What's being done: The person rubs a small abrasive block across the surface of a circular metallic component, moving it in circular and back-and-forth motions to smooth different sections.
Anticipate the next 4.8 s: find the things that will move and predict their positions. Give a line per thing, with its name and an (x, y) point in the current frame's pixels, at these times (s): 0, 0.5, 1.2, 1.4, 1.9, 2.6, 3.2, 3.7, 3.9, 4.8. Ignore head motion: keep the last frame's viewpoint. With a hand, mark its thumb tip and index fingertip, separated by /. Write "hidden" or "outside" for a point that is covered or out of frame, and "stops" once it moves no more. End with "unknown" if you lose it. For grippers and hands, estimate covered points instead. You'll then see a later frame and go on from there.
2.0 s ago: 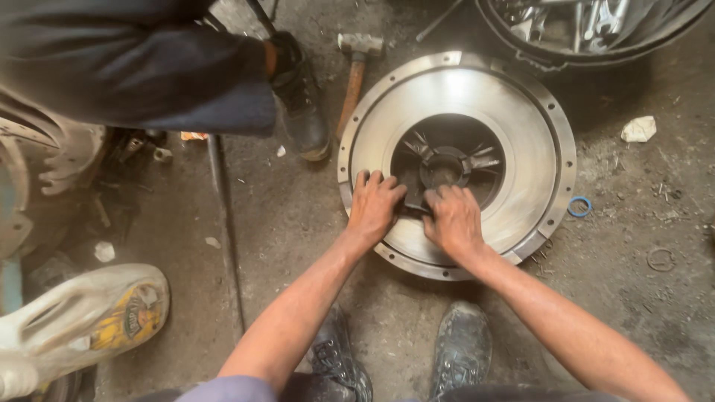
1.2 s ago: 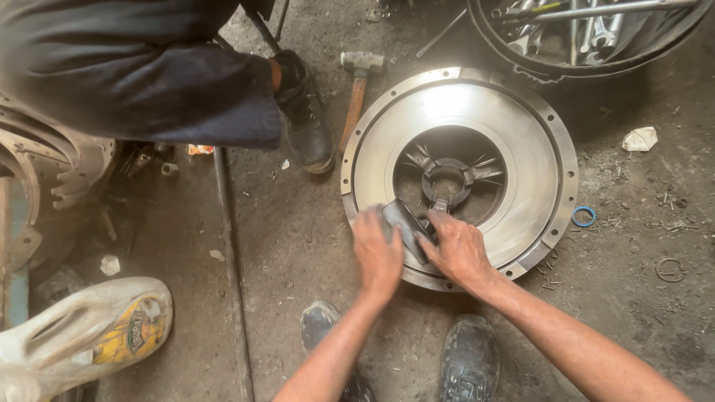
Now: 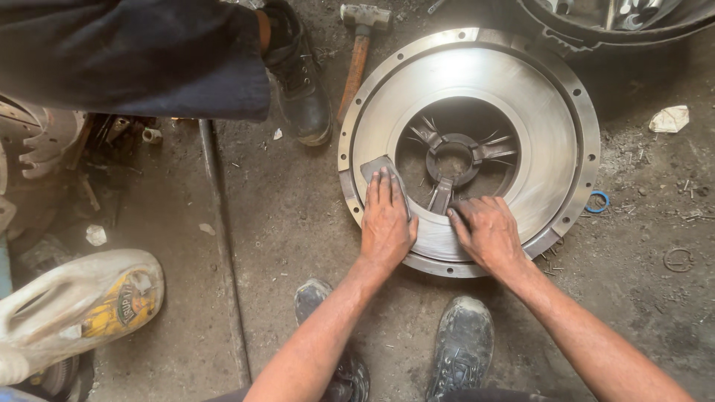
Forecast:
small grey abrasive block: (380, 174) (385, 155) (387, 178) (382, 175) (378, 179) (369, 142) (382, 174) (391, 193) (412, 207) (425, 230)
left hand: (409, 215)/(390, 177) (379, 194)/(393, 163) (389, 202)/(394, 181) (387, 193)/(392, 173) (386, 198)/(390, 184) (380, 174)/(384, 170) (389, 199)/(395, 191) (398, 216)/(405, 204) (406, 230)/(412, 222) (410, 252)/(427, 245)
right hand: (451, 214)/(455, 205) (449, 217)/(456, 210) (453, 218)/(458, 212) (452, 217)/(458, 213) (453, 215)/(460, 213) (453, 214)/(460, 213) (456, 217)/(462, 215) (463, 220)/(466, 213) (500, 215)/(500, 205) (552, 224)/(557, 213)

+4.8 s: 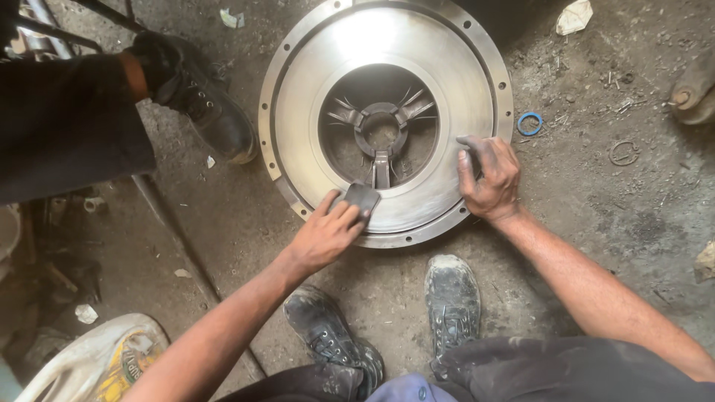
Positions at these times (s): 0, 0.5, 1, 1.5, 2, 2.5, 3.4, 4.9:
small grey abrasive block: (360, 201) (396, 185) (442, 110) (453, 113) (412, 181) (401, 200) (455, 109) (440, 117)
left hand: (353, 227)/(367, 214) (389, 216)/(401, 199) (441, 153)/(446, 141) (452, 154)/(451, 147) (407, 212)/(412, 204) (400, 227)/(406, 213) (452, 150)/(451, 145) (450, 163)/(457, 141)
right hand: (464, 151)/(464, 138) (472, 158)/(470, 151) (474, 164)/(473, 157) (475, 164)/(476, 157) (476, 165)/(475, 156) (473, 158)/(479, 143) (473, 156)/(474, 147) (416, 155)/(432, 115)

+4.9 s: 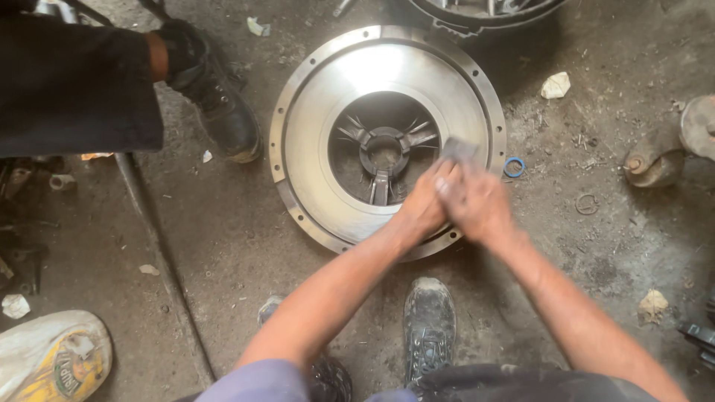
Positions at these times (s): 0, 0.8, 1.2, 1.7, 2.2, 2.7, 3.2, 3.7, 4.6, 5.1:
small grey abrasive block: (458, 154) (445, 196) (462, 136) (471, 147) (483, 184) (491, 156) (461, 89) (479, 103) (477, 192) (475, 171)
left hand: (459, 197)/(468, 177) (446, 235)/(456, 207) (464, 175)/(467, 165) (465, 182)/(470, 172) (476, 231)/(485, 205) (489, 193)/(500, 159) (470, 104)/(471, 97) (490, 135)/(489, 129) (461, 219)/(464, 212) (459, 202)/(461, 197)
right hand: (437, 185)/(453, 151) (420, 224)/(442, 184) (444, 161)/(455, 138) (447, 171)/(467, 141) (454, 220)/(479, 182) (471, 217)/(511, 175) (495, 215)/(536, 172) (512, 215)/(552, 171) (516, 205)/(540, 162) (506, 205)/(521, 167)

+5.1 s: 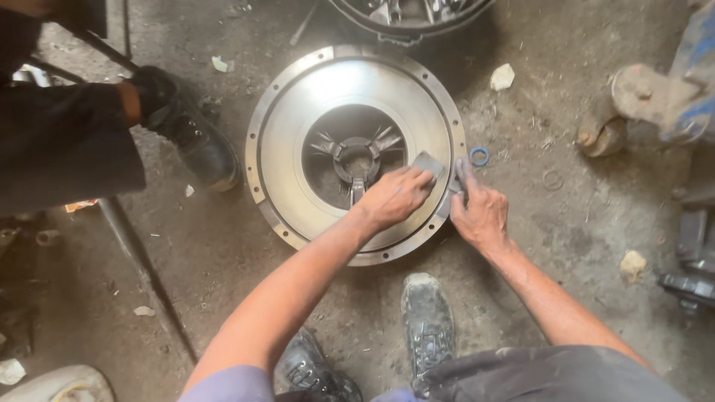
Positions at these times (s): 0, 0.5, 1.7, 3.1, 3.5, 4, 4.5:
small grey abrasive block: (426, 168) (403, 204) (392, 200) (404, 205) (410, 179) (445, 149) (411, 168)
left hand: (417, 198)/(419, 193) (399, 233)/(402, 225) (354, 14)/outside (399, 157)/(390, 122) (399, 151)/(388, 116) (388, 164)/(375, 137) (382, 165)/(370, 146)
right hand: (459, 193)/(465, 157) (441, 197)/(453, 152) (405, 196)/(394, 169) (402, 224)/(398, 197) (407, 204)/(402, 179) (431, 182)/(434, 147) (409, 197)/(402, 163)

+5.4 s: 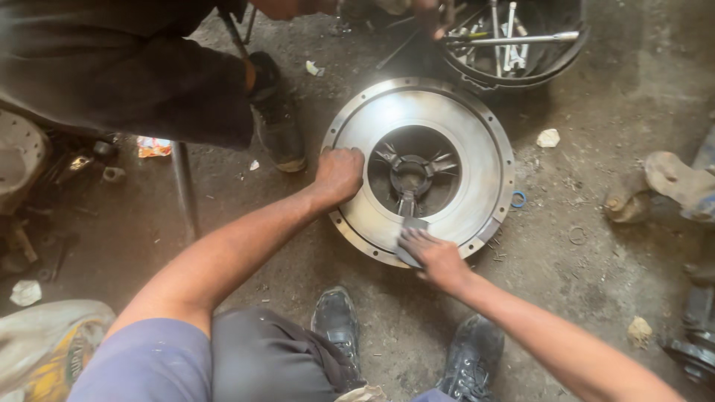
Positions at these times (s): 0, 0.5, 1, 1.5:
small grey abrasive block: (412, 237) (393, 238) (362, 208) (418, 103)
left hand: (353, 169)/(354, 165) (335, 163)/(341, 135) (332, 153)/(331, 142) (347, 123)/(333, 129)
right hand: (419, 268)/(402, 232) (399, 271)/(379, 236) (366, 233)/(352, 204) (407, 118)/(409, 104)

